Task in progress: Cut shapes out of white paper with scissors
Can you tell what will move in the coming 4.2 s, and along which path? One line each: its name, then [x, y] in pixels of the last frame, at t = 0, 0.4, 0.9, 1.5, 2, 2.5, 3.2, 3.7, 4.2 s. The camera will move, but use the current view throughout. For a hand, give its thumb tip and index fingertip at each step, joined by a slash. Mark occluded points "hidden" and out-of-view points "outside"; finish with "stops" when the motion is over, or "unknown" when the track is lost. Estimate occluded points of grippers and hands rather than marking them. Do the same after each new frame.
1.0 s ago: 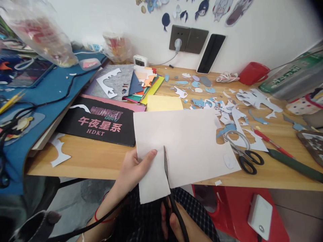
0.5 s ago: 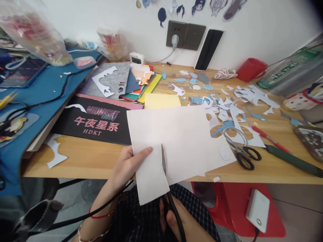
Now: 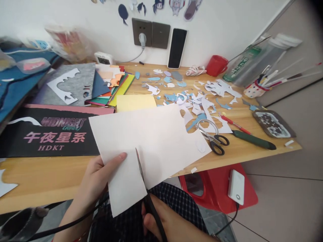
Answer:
large white paper sheet: [145, 148] [146, 148] [142, 143] [149, 139] [148, 140] [148, 146] [148, 145] [108, 135] [82, 143]
long black scissors: [147, 195] [147, 195] [145, 194] [149, 190] [148, 188] [147, 194] [148, 191] [142, 191] hidden
left hand: [125, 156]/[124, 159] [125, 155]/[125, 158] [121, 154]/[122, 156] [122, 154]/[125, 162] [121, 153]/[126, 162] [123, 155]/[126, 165] [122, 155]/[126, 162] [91, 152]/[104, 149] [83, 156]/[91, 150]
right hand: [146, 220]/[140, 220] [144, 217]/[141, 218] [142, 217]/[140, 220] [148, 210]/[140, 212] [145, 212]/[141, 214] [145, 223]/[134, 200] [145, 213]/[137, 207] [143, 231]/[138, 216] unknown

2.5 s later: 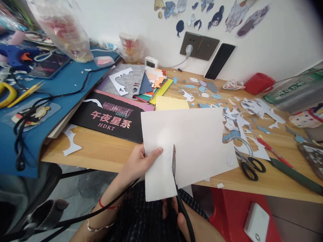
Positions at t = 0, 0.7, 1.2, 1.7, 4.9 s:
large white paper sheet: [187, 148] [187, 148] [157, 129] [137, 130] hidden
left hand: [164, 150]/[162, 159] [164, 149]/[162, 157] [144, 139]/[149, 140] [138, 141]/[141, 137] unknown
right hand: [180, 217]/[161, 193] [175, 208]/[162, 201] [178, 223]/[164, 209] unknown

